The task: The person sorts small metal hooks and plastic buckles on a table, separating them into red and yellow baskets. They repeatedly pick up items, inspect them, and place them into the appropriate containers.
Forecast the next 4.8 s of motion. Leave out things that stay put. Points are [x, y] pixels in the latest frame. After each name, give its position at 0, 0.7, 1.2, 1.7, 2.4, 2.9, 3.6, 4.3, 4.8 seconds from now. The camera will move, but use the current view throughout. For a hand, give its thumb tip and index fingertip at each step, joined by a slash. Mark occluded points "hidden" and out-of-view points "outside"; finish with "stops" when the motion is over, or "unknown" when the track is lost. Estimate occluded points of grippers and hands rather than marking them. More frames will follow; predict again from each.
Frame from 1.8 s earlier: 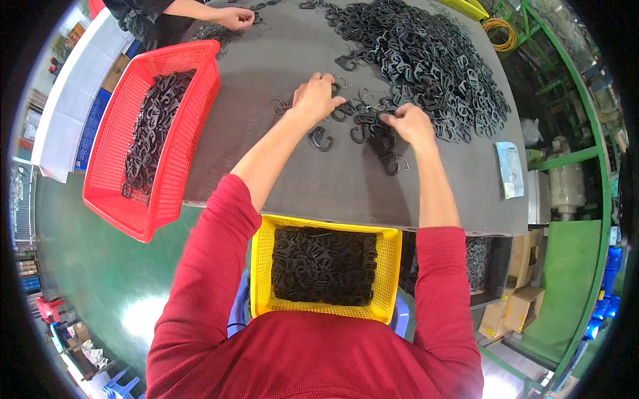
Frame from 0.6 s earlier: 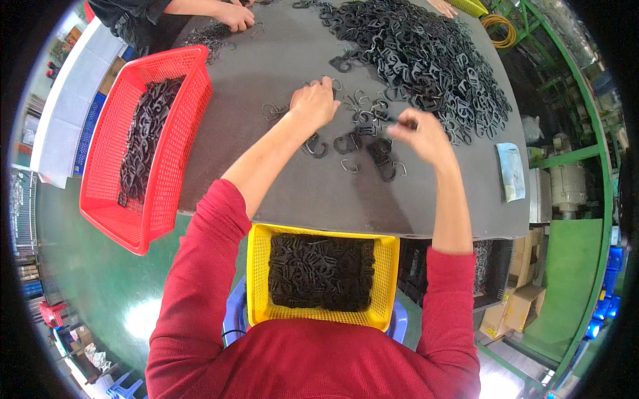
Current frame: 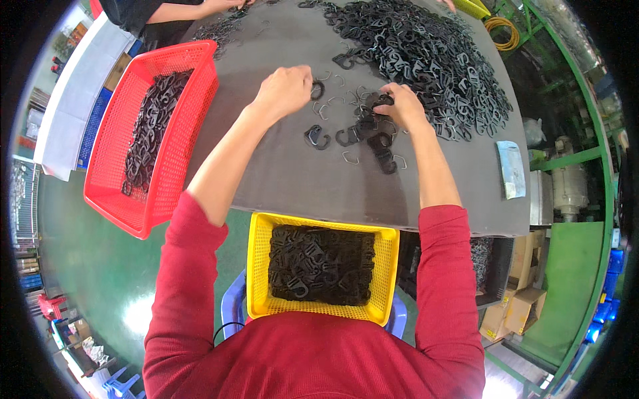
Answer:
bunch of metal wire clips: hidden [344, 106] [344, 106] [344, 106] [344, 106] [344, 106] [344, 106] [326, 141] hidden
black plastic hook: [380, 102] [356, 113] hidden hidden hidden hidden hidden hidden hidden
black plastic hook: [348, 136] [312, 106] [285, 86] [291, 120] hidden hidden hidden hidden hidden
left hand: [306, 83]/[306, 85] [339, 129]/[329, 123] [277, 79]/[276, 87] [308, 127]/[302, 121] [284, 98]/[275, 100] [316, 146]/[304, 133] [272, 111]/[255, 89] [295, 125]/[296, 103] [213, 167]/[213, 148]
right hand: [381, 108]/[385, 90] [357, 117]/[369, 117] [378, 130]/[384, 130] [377, 141]/[389, 125] [378, 164]/[395, 154] [376, 164]/[392, 145] [379, 151]/[404, 126] [324, 175]/[331, 141] [434, 164]/[436, 147]

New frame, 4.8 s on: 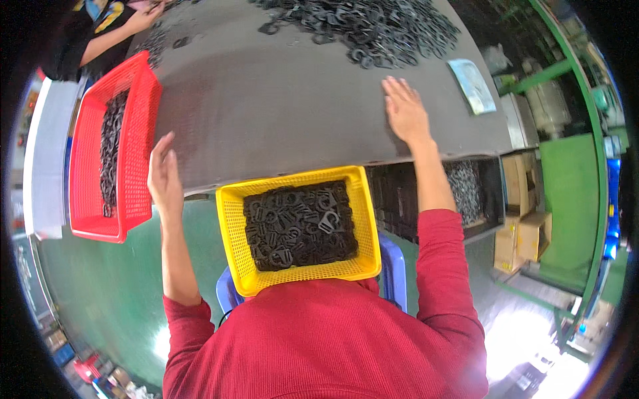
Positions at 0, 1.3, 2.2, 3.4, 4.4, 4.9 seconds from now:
yellow plastic basket: [299, 229] [209, 229] [71, 101] [300, 228] stops
load of black plastic hooks: [300, 225] [226, 223] [94, 148] hidden hidden hidden
heap of black hooks with wire clips: hidden hidden hidden hidden [308, 33] [246, 76]
left hand: [172, 154]/[168, 137] [165, 244]/[146, 204] [73, 143]/[74, 131] [243, 249]/[229, 214] [295, 9]/[295, 9] [202, 69]/[203, 60]
right hand: [390, 101]/[387, 84] [385, 203]/[378, 165] unknown

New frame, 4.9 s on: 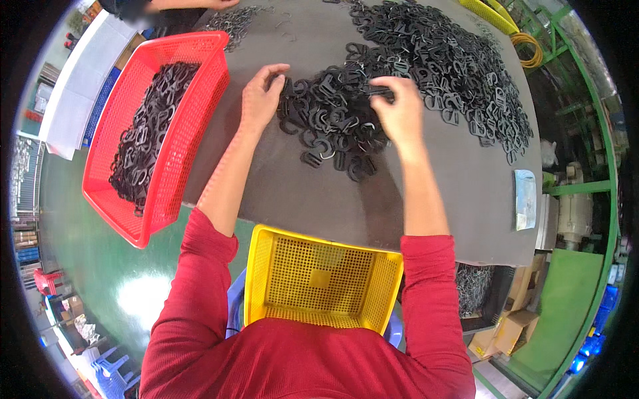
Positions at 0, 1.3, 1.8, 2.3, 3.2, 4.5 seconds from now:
heap of black hooks with wire clips: [332, 115] [329, 116] [333, 115] [346, 121] stops
black plastic hook: hidden hidden hidden [287, 116] [324, 89] hidden
black plastic hook: hidden hidden hidden [415, 124] [411, 155] hidden
left hand: [281, 78]/[285, 68] [326, 75]/[332, 69] [320, 111]/[321, 91] [293, 93]/[304, 94] [338, 93]/[332, 87] [372, 176]/[358, 155]
right hand: [377, 99]/[377, 81] [352, 144]/[354, 121] [344, 129]/[357, 97] [405, 118]/[405, 104] [403, 160]/[413, 148] [425, 139]/[428, 138]

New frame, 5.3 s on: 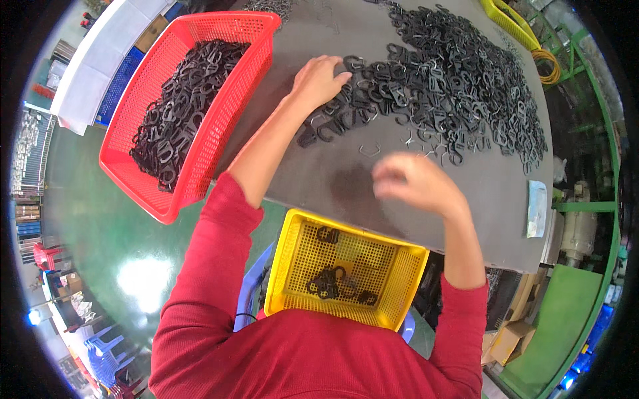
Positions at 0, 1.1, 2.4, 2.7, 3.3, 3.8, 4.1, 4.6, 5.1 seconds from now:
black plastic hook: hidden hidden [341, 88] [323, 93] [360, 95] [344, 245] hidden hidden hidden
black plastic hook: hidden hidden hidden hidden [432, 107] [402, 127] [399, 131] [383, 255] hidden
black plastic hook: hidden hidden hidden hidden hidden [338, 105] [338, 98] [329, 85] hidden
left hand: [347, 76]/[342, 63] [300, 46]/[308, 59] [338, 88]/[338, 81] [331, 65]/[340, 79] [364, 104]/[364, 97] [369, 206]/[373, 199] [343, 103]/[333, 92] [328, 66]/[333, 77] [320, 106]/[308, 94]
right hand: [378, 192]/[383, 179] [350, 73]/[360, 66] [384, 122]/[390, 113] [388, 174]/[389, 159] [433, 93]/[421, 89] [400, 132]/[409, 116] [394, 136]/[400, 125] [383, 229]/[379, 217] [339, 138]/[346, 120]

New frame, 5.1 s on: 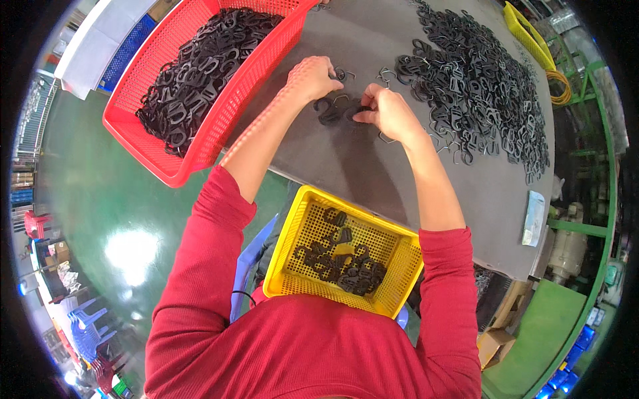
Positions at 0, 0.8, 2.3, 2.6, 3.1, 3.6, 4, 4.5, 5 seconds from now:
black plastic hook: [356, 113] [369, 158] hidden hidden hidden hidden hidden hidden hidden
black plastic hook: hidden hidden [466, 126] [423, 96] [430, 114] [431, 113] [391, 210] hidden hidden
black plastic hook: hidden hidden hidden hidden hidden hidden [389, 78] [383, 90] hidden
left hand: [339, 88]/[327, 74] [353, 220]/[354, 215] [371, 47]/[379, 58] [404, 89]/[389, 74] [406, 129]/[403, 122] [405, 83]/[397, 65] [405, 60]/[402, 69] [391, 103]/[382, 93] [376, 80]/[377, 58]
right hand: [356, 121]/[364, 104] [355, 165]/[361, 146] [471, 108]/[464, 108] [416, 106]/[433, 109] [426, 126]/[438, 108] [426, 123]/[438, 112] [396, 225]/[401, 200] [425, 135]/[435, 120] [441, 110]/[449, 111]

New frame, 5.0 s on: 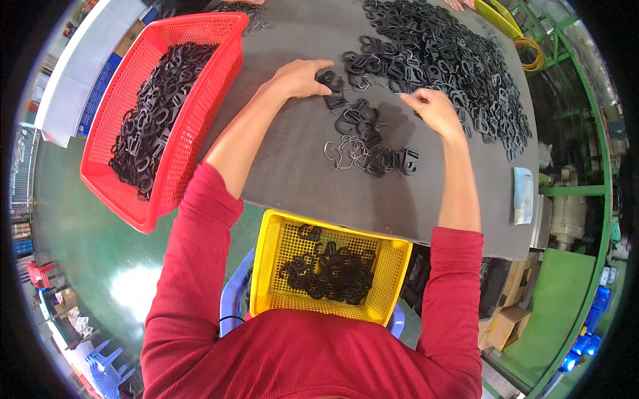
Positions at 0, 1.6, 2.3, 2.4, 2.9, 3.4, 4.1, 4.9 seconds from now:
black plastic hook: hidden [305, 91] [314, 77] [312, 79] hidden hidden hidden hidden
black plastic hook: hidden [351, 116] [382, 104] [430, 122] hidden hidden hidden hidden
black plastic hook: hidden hidden hidden hidden [370, 135] [345, 108] hidden hidden
black plastic hook: hidden hidden hidden [408, 160] [409, 156] [416, 157] [381, 158] hidden
left hand: [327, 87]/[325, 64] [301, 91]/[295, 96] [314, 75]/[316, 71] [303, 63]/[317, 75] [371, 143]/[361, 121] [352, 95]/[352, 95] [350, 198]/[338, 179] [335, 110]/[329, 83]
right hand: [398, 105]/[409, 103] [345, 121]/[365, 114] [382, 108]/[382, 97] [439, 109]/[427, 106] [404, 168]/[413, 150] [414, 156]/[419, 155] [377, 161]/[385, 150] [363, 110]/[367, 91]

